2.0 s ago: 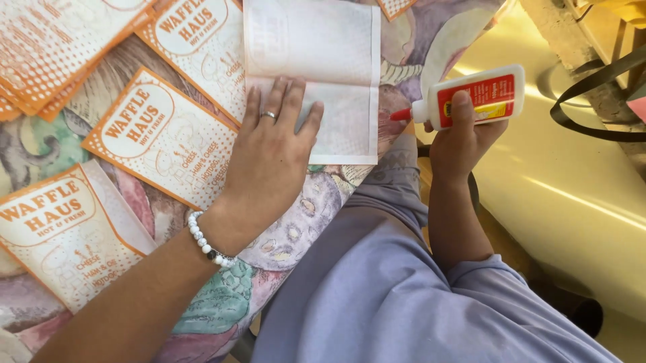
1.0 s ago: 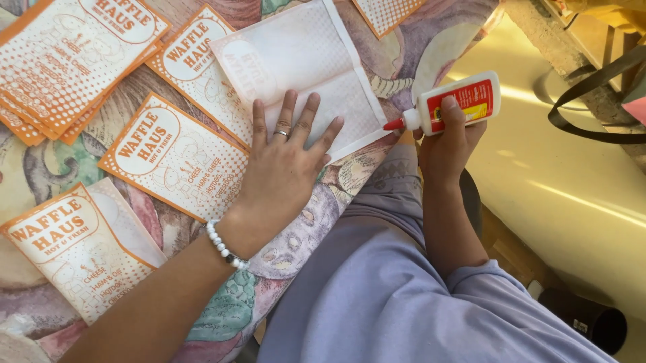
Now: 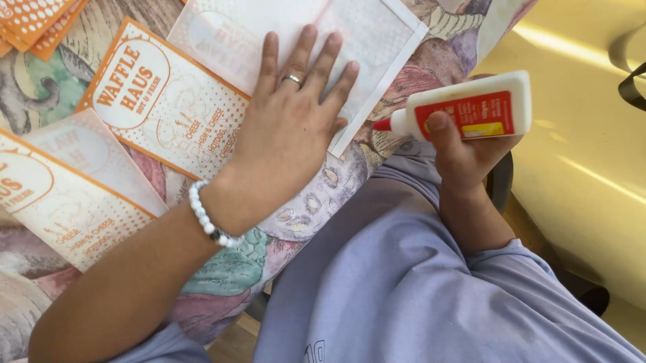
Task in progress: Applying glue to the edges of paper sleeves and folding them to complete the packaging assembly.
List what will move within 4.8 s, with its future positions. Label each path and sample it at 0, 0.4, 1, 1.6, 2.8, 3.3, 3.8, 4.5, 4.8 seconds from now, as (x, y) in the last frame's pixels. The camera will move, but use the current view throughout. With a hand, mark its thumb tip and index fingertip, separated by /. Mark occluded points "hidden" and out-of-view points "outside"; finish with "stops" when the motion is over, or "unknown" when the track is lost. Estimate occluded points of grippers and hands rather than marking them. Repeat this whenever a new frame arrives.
white glue bottle with red cap and label: (464, 111) (423, 129) (424, 127) (411, 140) (502, 56) (501, 49) (512, 46) (535, 20) outside
orange and white Waffle Haus paper sleeve: (308, 40) (316, 41) (320, 47) (325, 53) (332, 56) (327, 50) (318, 48) (309, 41) (324, 39)
left hand: (347, 117)/(356, 64) (334, 138)/(355, 65) (330, 142)/(353, 66) (334, 143)/(353, 65) (334, 141)/(355, 64) (333, 142)/(355, 64) (331, 143)/(354, 65) (331, 144)/(354, 67) (338, 151)/(367, 84)
right hand: (438, 109)/(486, 86) (400, 127)/(443, 100) (408, 118)/(447, 105) (403, 128)/(446, 105) (492, 49)/(556, 42) (495, 37)/(541, 35) (506, 34)/(561, 30) (527, 12)/(559, 20) outside

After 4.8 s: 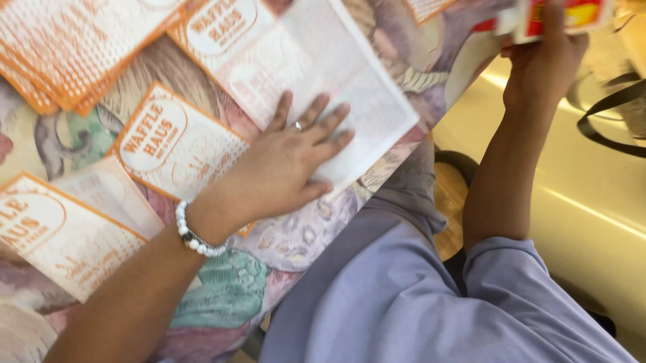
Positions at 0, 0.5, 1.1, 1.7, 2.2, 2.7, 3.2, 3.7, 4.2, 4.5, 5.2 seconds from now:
white glue bottle with red cap and label: (553, 14) outside (569, 16) stops
orange and white Waffle Haus paper sleeve: (315, 96) (346, 108) (348, 114) (381, 149) (381, 153) (429, 117) (406, 131) (381, 133) (383, 135) (388, 140) (399, 134)
left hand: (330, 188)/(353, 131) (333, 160)/(329, 79) (337, 158)/(304, 47) (353, 144)/(348, 117) (350, 181)/(356, 143) (364, 156)/(348, 129) (361, 144)/(355, 87) (346, 119)/(336, 100) (344, 119)/(338, 103) (340, 119)/(338, 113) (345, 131)/(343, 119)
right hand: (544, 7)/(550, 14) outside (340, 72)/(343, 28) (398, 201)/(401, 175) (447, 139)/(461, 109) (503, 143)/(510, 68) (427, 130)/(513, 32) (418, 116)/(521, 27) (430, 98)/(530, 27) (441, 96)/(517, 30) (374, 143)/(389, 92)

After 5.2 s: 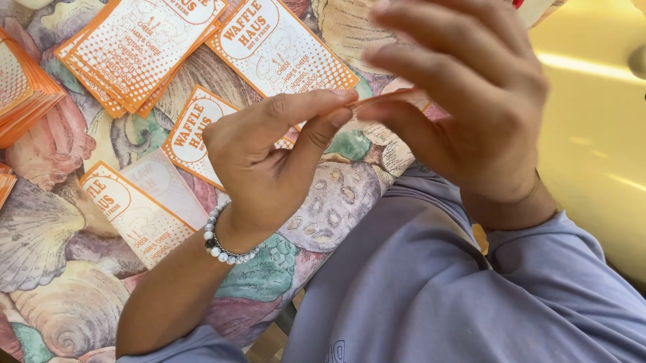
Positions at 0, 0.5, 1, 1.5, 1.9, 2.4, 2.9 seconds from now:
orange and white Waffle Haus paper sleeve: (392, 105) (364, 74) (393, 108) (397, 102) (404, 103) (409, 107) (409, 114)
left hand: (344, 107)/(339, 95) (269, 72)/(274, 68) (344, 89)/(334, 90) (324, 76)/(315, 73) (313, 73)/(314, 74) (325, 81)/(326, 93) (379, 153)/(385, 113)
right hand: (364, 112)/(380, 67) (402, 140)/(438, 22) (440, 124)/(501, 0) (476, 72)/outside (493, 61)/(522, 28) (494, 60)/(543, 7) (438, 58)/(437, 54)

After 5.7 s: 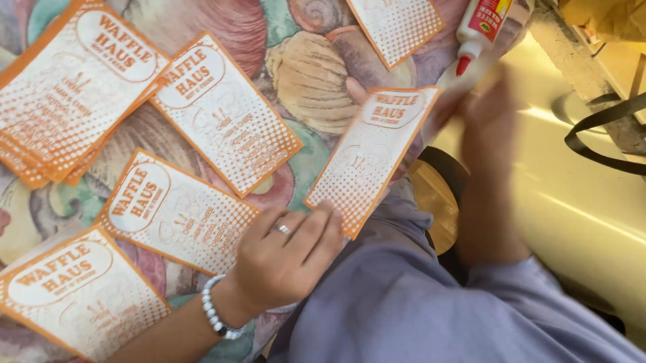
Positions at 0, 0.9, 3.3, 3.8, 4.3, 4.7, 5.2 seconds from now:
orange and white Waffle Haus paper sleeve: (370, 159) hidden (418, 34) stops
orange and white Waffle Haus paper sleeve: (224, 114) (224, 107) (225, 127) (333, 48) (329, 71) stops
orange and white Waffle Haus paper sleeve: (180, 214) (180, 214) (180, 214) (180, 214) (183, 231) (160, 220) (154, 232)
orange and white Waffle Haus paper sleeve: (83, 297) (83, 297) (67, 336) (74, 309) (75, 326) (71, 323) (61, 324)
left hand: (345, 230)/(336, 220) (291, 173)/(261, 135) outside/(81, 319) (70, 319)/outside (88, 328)/(44, 277) (75, 328)/outside outside/(39, 328)

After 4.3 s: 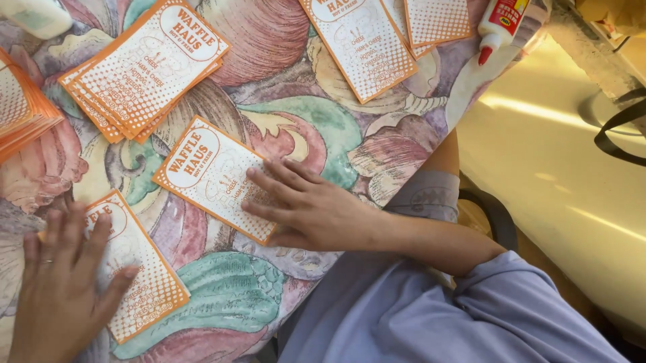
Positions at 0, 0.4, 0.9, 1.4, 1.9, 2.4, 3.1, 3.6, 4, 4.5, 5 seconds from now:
white glue bottle with red cap and label: (504, 16) (504, 16) (504, 16) (504, 16) (504, 16) (504, 16) (504, 16) (470, 79) (444, 127) (414, 183) (416, 176)
orange and white Waffle Haus paper sleeve: (358, 38) (358, 38) (358, 38) (362, 38) (355, 39) (326, 94) (342, 108) (341, 110) (340, 113) (335, 126) (334, 130)
orange and white Waffle Haus paper sleeve: (224, 179) (204, 166) (206, 166) (212, 162) stops
orange and white Waffle Haus paper sleeve: (121, 267) (115, 266) (109, 257) (110, 233) (131, 227) stops
left hand: (130, 274)/(103, 219) (119, 273)/(31, 256) (161, 315)/(94, 260) (183, 277)/(149, 231) (272, 219)/(247, 166) (302, 192)/(317, 151) (318, 213)/(327, 183) (320, 217)/(327, 182) (318, 217)/(321, 182) (326, 220)/(338, 190) (313, 220)/(339, 195)
right hand: (270, 248)/(244, 207) (244, 228)/(226, 181) (276, 227)/(252, 150) (386, 79)/(418, 57) (373, 98)/(377, 99) (356, 164)/(336, 113) (397, 138)/(400, 130) unknown

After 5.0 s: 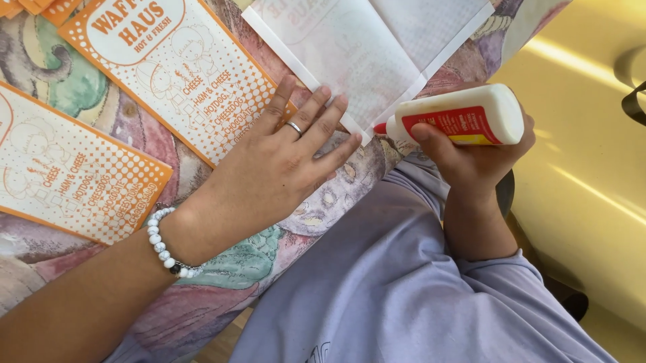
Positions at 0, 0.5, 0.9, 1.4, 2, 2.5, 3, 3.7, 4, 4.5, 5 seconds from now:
white glue bottle with red cap and label: (456, 119) (471, 111) (468, 115) (494, 100) (488, 109) (476, 104) (515, 70) (536, 65) (555, 67) (562, 78) (530, 103)
orange and white Waffle Haus paper sleeve: (373, 35) (373, 34) (371, 37) (372, 36) (375, 40) (371, 44) (373, 44) (375, 40) (374, 43) (372, 56) (334, 56)
left hand: (320, 165)/(357, 135) (323, 162)/(354, 137) (326, 164)/(355, 138) (324, 165)/(356, 139) (325, 161)/(358, 135) (327, 161)/(358, 136) (330, 159)/(359, 136) (342, 162)/(364, 119) (330, 123)/(320, 52) (329, 133)/(347, 87) (319, 117)/(333, 98)
right hand: (413, 120)/(457, 95) (449, 108)/(532, 108) (450, 109)/(534, 114) (480, 93)/(541, 106) (474, 99)/(535, 108) (458, 101)/(518, 103) (501, 58)/(558, 65) (524, 52)/(579, 60) (581, 56)/(593, 48) (583, 68)/(582, 71) (529, 97)/(578, 93)

